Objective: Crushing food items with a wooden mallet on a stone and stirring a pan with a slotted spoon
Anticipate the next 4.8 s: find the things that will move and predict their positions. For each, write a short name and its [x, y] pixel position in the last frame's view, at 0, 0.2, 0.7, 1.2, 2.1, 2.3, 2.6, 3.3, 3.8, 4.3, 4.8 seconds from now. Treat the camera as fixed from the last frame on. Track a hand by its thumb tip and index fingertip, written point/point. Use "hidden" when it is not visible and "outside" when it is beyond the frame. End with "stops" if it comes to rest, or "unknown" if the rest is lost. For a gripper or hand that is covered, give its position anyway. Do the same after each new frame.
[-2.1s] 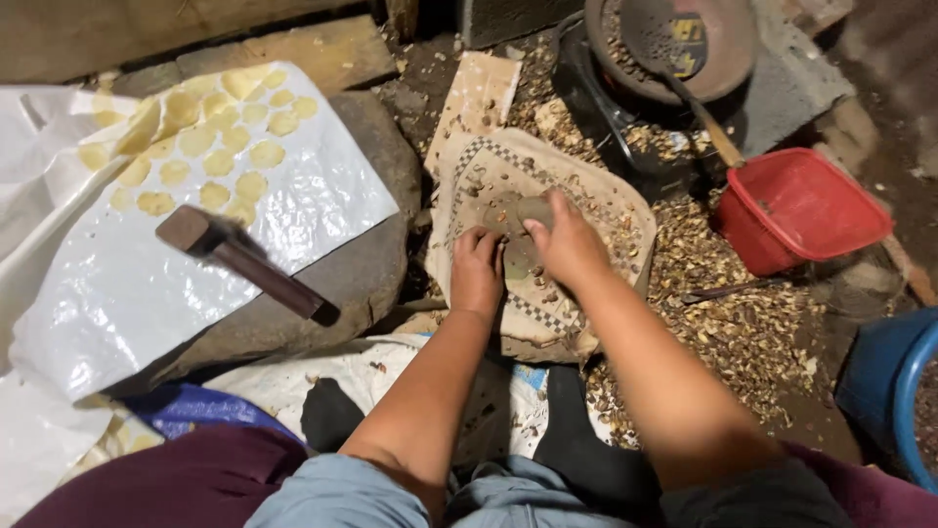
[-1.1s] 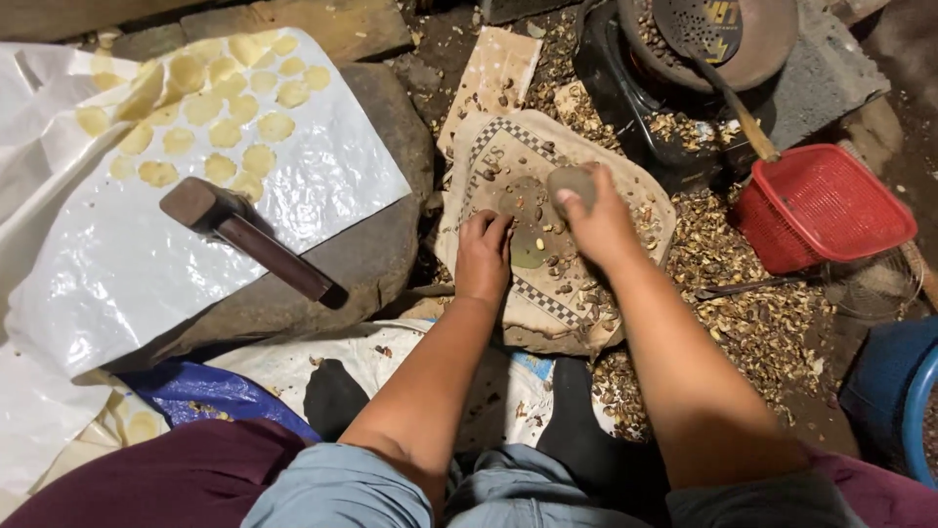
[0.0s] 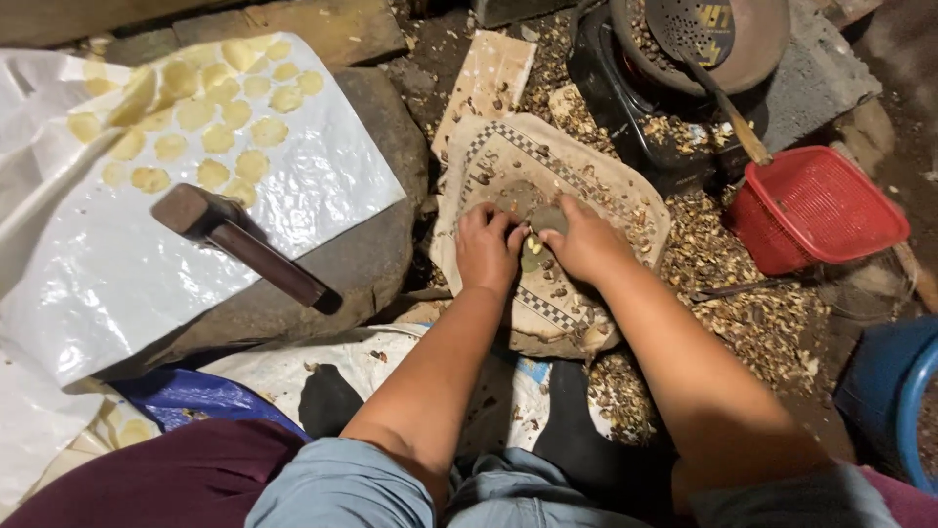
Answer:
round grey stone: [550, 221] [533, 194] [540, 208] [589, 185] [603, 203] stops
left hand: [529, 235]/[517, 226] [514, 229]/[506, 215] [498, 227]/[498, 222] [518, 223]/[519, 213] [558, 229]/[554, 216] [545, 244]/[551, 236] [517, 248]/[521, 243] [537, 279]/[533, 271] [532, 264]/[523, 251] [538, 272]/[535, 262] [530, 284]/[526, 275]
right hand: [548, 233]/[558, 205] [533, 208]/[545, 180] [533, 215]/[546, 193] [568, 207]/[569, 193] [634, 172]/[621, 171] [566, 259]/[559, 247] [554, 267]/[560, 251] [551, 274]/[541, 294] [542, 276]/[535, 264] [544, 261]/[548, 286] [533, 278]/[542, 297]

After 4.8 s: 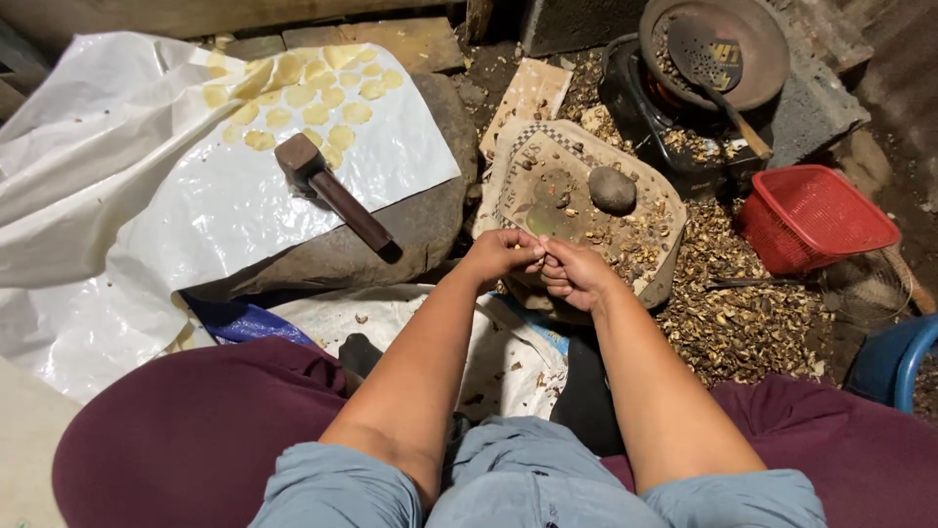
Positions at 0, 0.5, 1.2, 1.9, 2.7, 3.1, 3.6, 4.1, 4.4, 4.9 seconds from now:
wooden-handled mallet: [333, 192] [333, 192] [303, 210] [219, 66] [208, 155] [139, 98] [196, 148] [287, 182] stops
left hand: [536, 254]/[533, 249] [459, 169]/[478, 174] [207, 202]/[214, 196] [222, 178]/[222, 175] [171, 192]/[180, 180] [179, 195]/[183, 183] [165, 200]/[168, 192] [161, 202]/[164, 194] [166, 223]/[158, 208] [374, 203]/[380, 174]
right hand: [539, 240]/[545, 257] [555, 246]/[569, 233] [295, 215]/[323, 198] [215, 89]/[247, 90] [211, 169]/[242, 162] [145, 126]/[173, 110] [196, 162]/[227, 150] [286, 194]/[318, 179] [410, 178]/[416, 169] [579, 126]/[580, 119]

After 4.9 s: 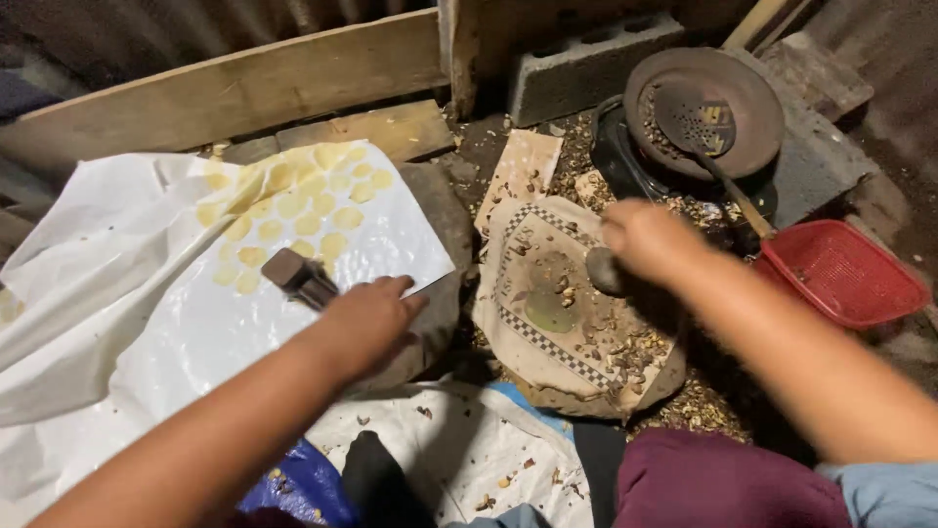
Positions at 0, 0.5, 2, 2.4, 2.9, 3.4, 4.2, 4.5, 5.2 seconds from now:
slotted spoon: [714, 167] [714, 167] [742, 151] [685, 189] [715, 167] [757, 156] [709, 176] [704, 192] [720, 172]
left hand: [411, 336]/[414, 304] [522, 316]/[527, 285] [561, 322]/[557, 309] [564, 321]/[561, 308] [563, 322]/[561, 307] [562, 322]/[560, 307] stops
right hand: [607, 234]/[606, 223] [696, 275]/[711, 281] [755, 221]/[755, 192] [709, 227]/[703, 215] [734, 237]/[735, 209] [768, 224]/[772, 195] [723, 230]/[721, 210] [728, 232]/[718, 220] [740, 231]/[737, 216]

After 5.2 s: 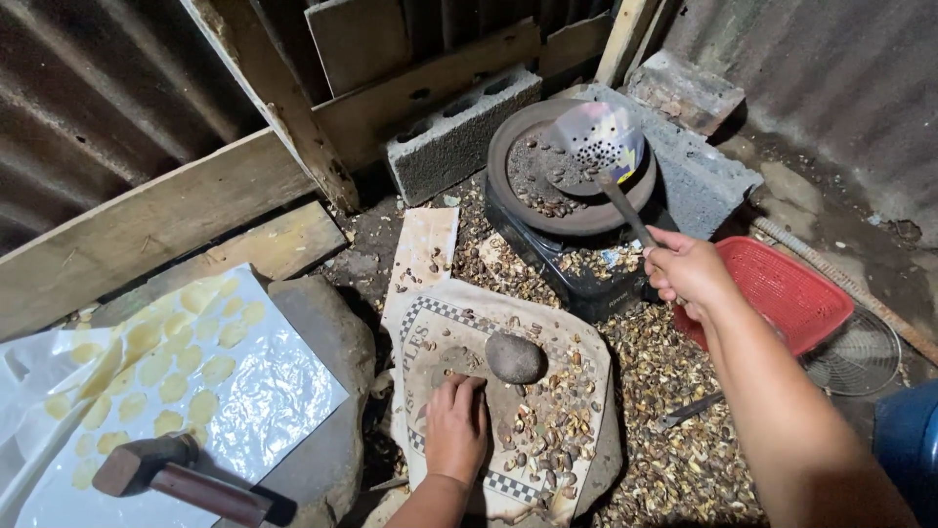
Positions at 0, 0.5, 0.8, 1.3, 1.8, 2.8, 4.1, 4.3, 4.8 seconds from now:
round grey stone: [514, 356] [514, 356] [514, 356] [514, 356] [514, 356] [514, 356] [534, 360] [507, 372] [490, 370]
slotted spoon: [614, 192] [600, 215] [598, 208] [595, 215] [596, 215] [568, 280] [605, 201] stops
left hand: [482, 402]/[479, 382] [499, 412]/[500, 398] [525, 437]/[525, 416] [483, 400]/[478, 376] [482, 396]/[472, 373] [498, 398]/[477, 358] [496, 388]/[484, 379] [487, 393]/[486, 378] [475, 395]/[477, 375]
right hand: [649, 254]/[645, 234] [644, 265]/[644, 250] [642, 271]/[641, 253] [642, 276]/[642, 259] [644, 279]/[643, 260] [660, 344]/[646, 316] [520, 376]/[539, 334] [505, 385]/[519, 349] [488, 381]/[505, 349]

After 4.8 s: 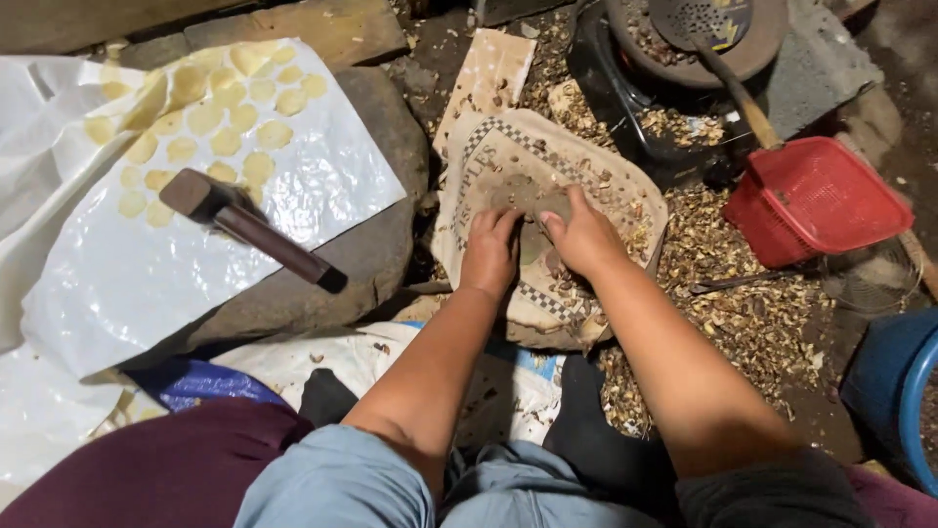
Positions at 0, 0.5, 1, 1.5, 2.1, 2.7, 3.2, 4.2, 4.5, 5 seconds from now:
round grey stone: [553, 210] [563, 225] [541, 212] [539, 217] [547, 221] [547, 213] [539, 215] [516, 212] [540, 208] [524, 210]
left hand: [518, 238]/[526, 220] [529, 230]/[528, 213] [522, 236]/[519, 228] [517, 235]/[511, 232] [524, 236]/[517, 230] [506, 239]/[505, 224] [520, 239]/[510, 227] [506, 237]/[501, 219] [505, 237]/[505, 222] [498, 237]/[493, 222]
right hand: [544, 221]/[563, 200] [549, 244]/[572, 224] [540, 221]/[553, 194] [538, 234]/[555, 206] [541, 234]/[553, 209] [540, 225]/[553, 202] [533, 224]/[544, 197] [518, 218]/[532, 187] [535, 215]/[553, 197] [513, 216]/[540, 194]

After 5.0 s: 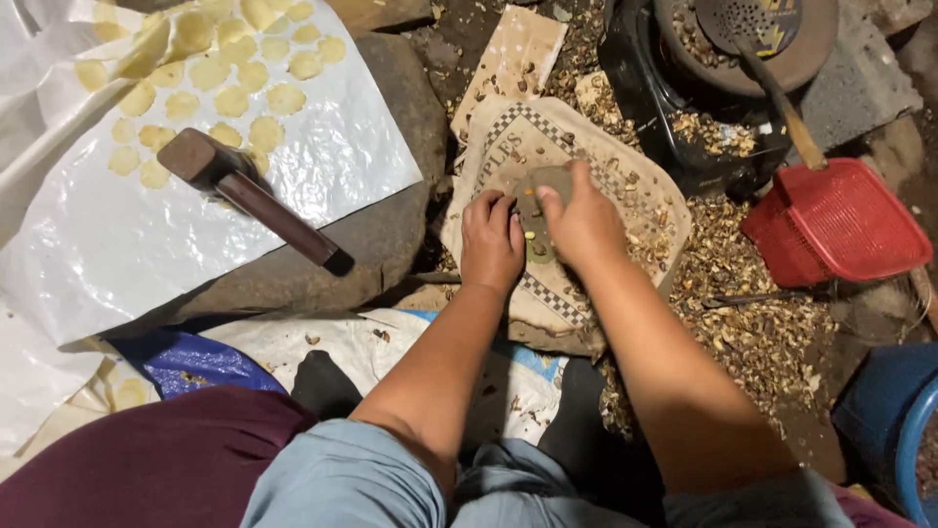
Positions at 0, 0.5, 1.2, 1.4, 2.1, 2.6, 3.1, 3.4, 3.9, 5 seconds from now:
round grey stone: [548, 188] [580, 171] [560, 195] [541, 180] [555, 198] [553, 203] [546, 188] [538, 184] [564, 199] [564, 199]
left hand: [519, 215]/[515, 198] [521, 209]/[517, 194] [535, 214]/[523, 205] [515, 209]/[512, 198] [511, 196]/[515, 179] [522, 201]/[522, 181] [522, 216]/[518, 200] [515, 212]/[520, 201] [510, 225]/[522, 193] [461, 261]/[459, 225]
right hand: [538, 194]/[568, 172] [565, 172]/[591, 150] [554, 204]/[577, 182] [537, 195]/[561, 174] [541, 205]/[564, 183] [535, 209]/[563, 188] [539, 196]/[564, 175] [530, 195]/[550, 170] [638, 275]/[644, 281] [587, 340]/[586, 358]

